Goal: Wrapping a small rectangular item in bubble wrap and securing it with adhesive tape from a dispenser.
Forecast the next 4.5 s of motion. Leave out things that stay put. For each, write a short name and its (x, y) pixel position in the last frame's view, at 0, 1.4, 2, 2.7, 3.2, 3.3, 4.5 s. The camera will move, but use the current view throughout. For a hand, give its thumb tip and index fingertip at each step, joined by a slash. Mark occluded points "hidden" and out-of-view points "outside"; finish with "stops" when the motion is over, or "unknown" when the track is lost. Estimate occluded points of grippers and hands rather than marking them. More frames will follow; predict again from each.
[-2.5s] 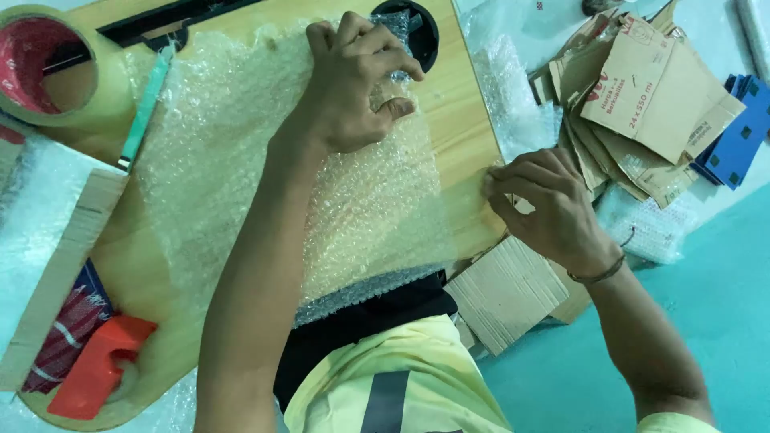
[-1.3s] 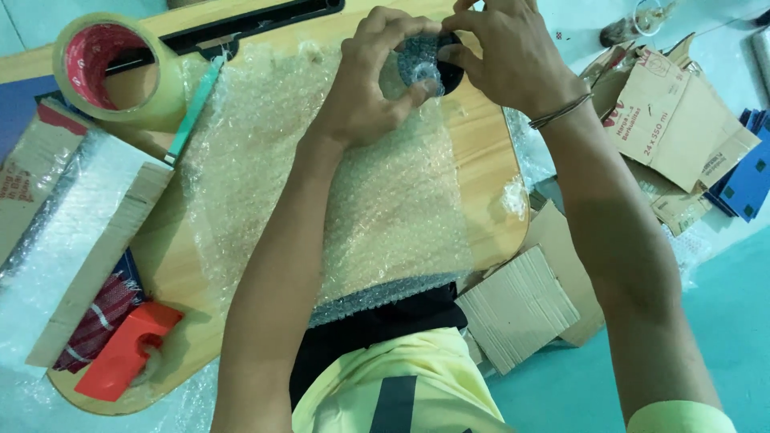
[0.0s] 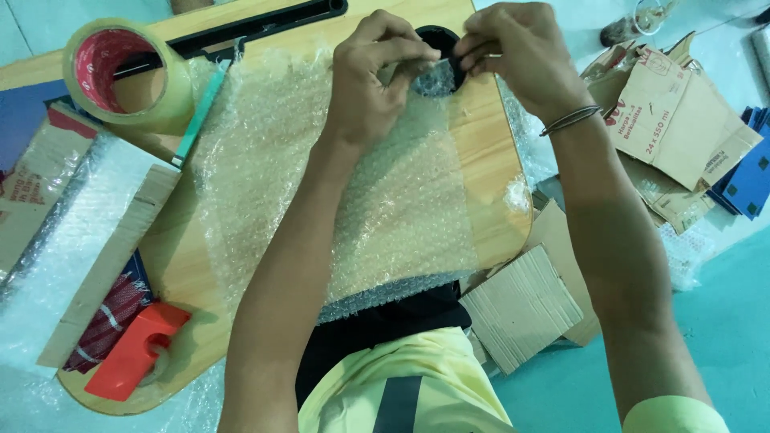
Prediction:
left hand: (427, 61)/(439, 55) (431, 68)/(429, 31) outside (383, 50)/(381, 46) (376, 29)/(365, 34) (374, 25)/(364, 36) (364, 46)/(363, 42)
right hand: (482, 20)/(465, 30) (515, 120)/(514, 98) (388, 56)/(389, 48) (391, 66)/(391, 52) (384, 56)/(380, 62) (382, 58)/(379, 64) (381, 62)/(379, 57)

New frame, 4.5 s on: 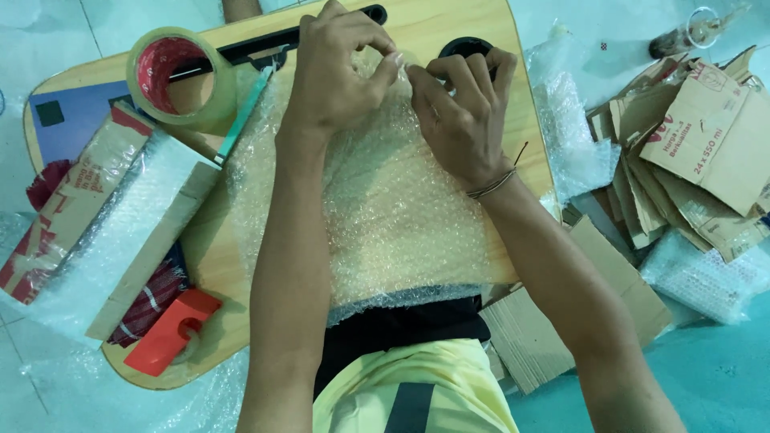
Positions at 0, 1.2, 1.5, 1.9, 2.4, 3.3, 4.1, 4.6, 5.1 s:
left hand: (395, 60)/(394, 56) (337, 10)/(329, 8) outside/(339, 0) (334, 4)/(328, 19) (518, 113)/(532, 108) (569, 221)/(583, 213) (325, 73)/(331, 42) (411, 50)/(416, 48) (415, 62)/(425, 60)
right hand: (411, 75)/(409, 71) (405, 83)/(403, 80) (402, 83)/(402, 74) (409, 84)/(408, 69) (410, 86)/(408, 75) (416, 83)/(413, 74) (436, 60)/(432, 48) (444, 67)/(441, 33) (442, 73)/(435, 58)

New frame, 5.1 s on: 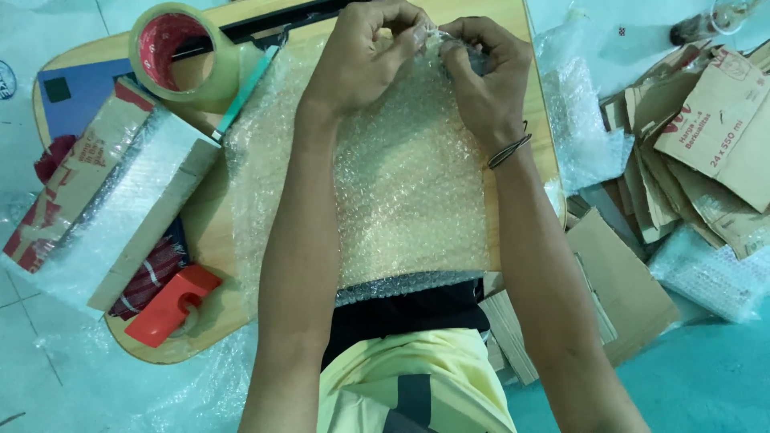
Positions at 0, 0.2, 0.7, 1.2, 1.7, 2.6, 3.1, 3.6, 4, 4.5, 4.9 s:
left hand: (423, 37)/(433, 35) (422, 31)/(430, 24) (423, 29)/(426, 20) (412, 24)/(410, 29) (413, 32)/(409, 27) (430, 48)/(435, 31) (427, 54)/(433, 37) (427, 47)/(424, 37) (419, 53)/(419, 43) (406, 42)/(411, 29) (411, 31)/outside
right hand: (451, 49)/(445, 34) (456, 51)/(443, 35) (452, 49)/(446, 34) (455, 58)/(442, 25) (445, 51)/(446, 26) (443, 53)/(453, 25) (439, 53)/(451, 36) (437, 55)/(446, 34) (435, 57)/(444, 32) (437, 53)/(445, 32) (443, 50)/(444, 31)

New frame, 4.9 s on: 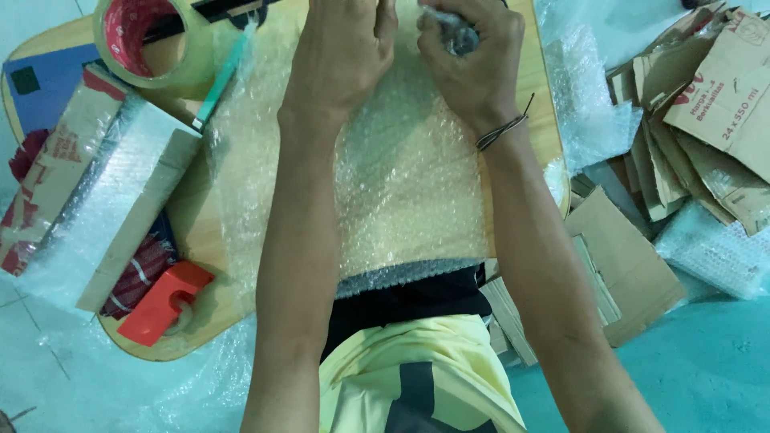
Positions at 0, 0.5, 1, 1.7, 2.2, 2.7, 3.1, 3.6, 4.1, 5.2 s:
clear bubble wrap sheet: (353, 147) (363, 155) (359, 156) (360, 174) (356, 171) (350, 162) (355, 152) (356, 150) (344, 159) (340, 164)
left hand: (392, 5)/outside (379, 13)/(372, 3) (386, 18)/(378, 35) (564, 117)/(592, 110) (593, 201)/(596, 194) (591, 211)/(645, 204) outside (315, 45)/(315, 30) (318, 39)/(307, 26) (316, 12)/(300, 30)
right hand: (427, 25)/(427, 3) (412, 28)/(420, 10) (408, 34)/(404, 38) (430, 43)/(431, 40) (404, 60)/(401, 40) (423, 24)/(430, 14) (444, 7)/outside outside (388, 18)/outside (337, 38)/(338, 43)

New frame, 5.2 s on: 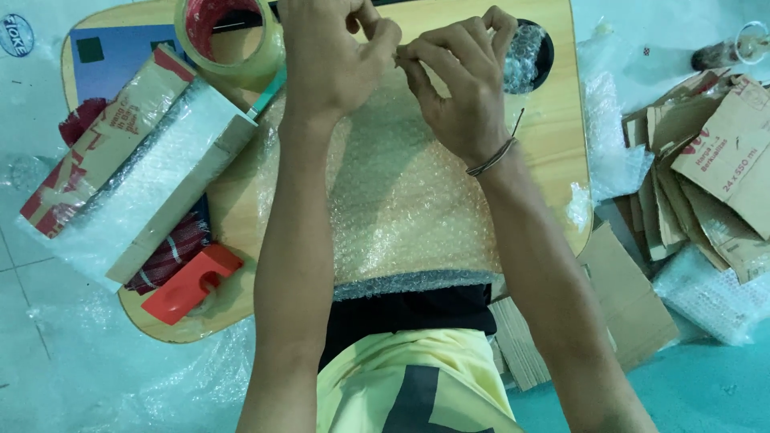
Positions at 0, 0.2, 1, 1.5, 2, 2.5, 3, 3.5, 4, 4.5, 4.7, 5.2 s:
clear bubble wrap sheet: (383, 166) (382, 165) (387, 168) (386, 170) (392, 168) (393, 164) (407, 176) (415, 174) (387, 174) stops
left hand: (388, 24)/(371, 39) (375, 11)/(361, 31) (394, 48)/(427, 27) (419, 58)/(415, 44) (373, 43)/(388, 38) (396, 35)/(396, 30) (586, 182)/(588, 178) (598, 160)/(603, 161) (598, 175)/(603, 179) (399, 50)/(383, 44) (368, 49)/outside (376, 44)/(372, 43)
right hand: (399, 51)/(401, 56) (393, 49)/(396, 54) (415, 56)/(418, 50) (419, 47)/(426, 44) (408, 46)/(414, 46) (421, 41)/(421, 32) (414, 53)/(414, 47) (426, 53)/(427, 45) (417, 49)/(418, 42) (424, 37)/(428, 27) (423, 32)/(426, 24) (420, 31)/(424, 22)

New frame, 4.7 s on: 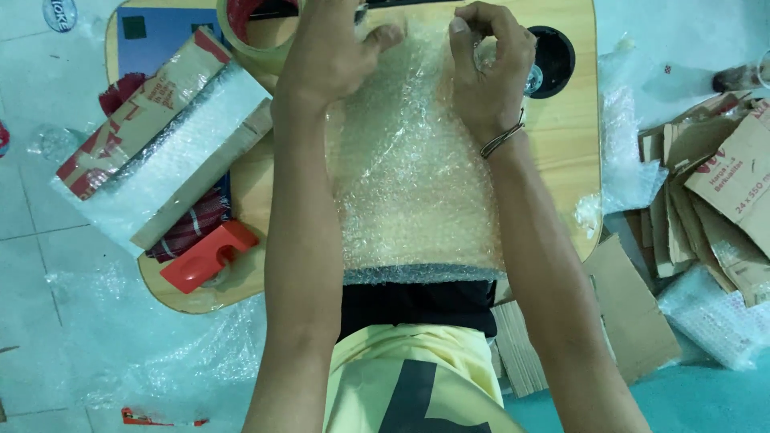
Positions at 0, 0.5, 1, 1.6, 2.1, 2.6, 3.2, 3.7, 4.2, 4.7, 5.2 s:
left hand: (399, 42)/outside (408, 36)/(405, 35) (394, 8)/(395, 23) (400, 9)/(389, 2) (413, 33)/(407, 24) (408, 26)/(408, 18) (398, 9)/(394, 3) (381, 3)/outside (379, 13)/outside (423, 47)/(402, 21) (392, 28)/(385, 36)
right hand: (454, 27)/(458, 20) (451, 26)/(456, 18) (444, 6)/outside (414, 43)/(416, 15) (433, 32)/(419, 19) (423, 34)/(413, 19) (417, 33)/(412, 16) (416, 38)/(411, 23) (406, 43)/(413, 27) (405, 47)/(410, 36) (401, 48)/(404, 38)

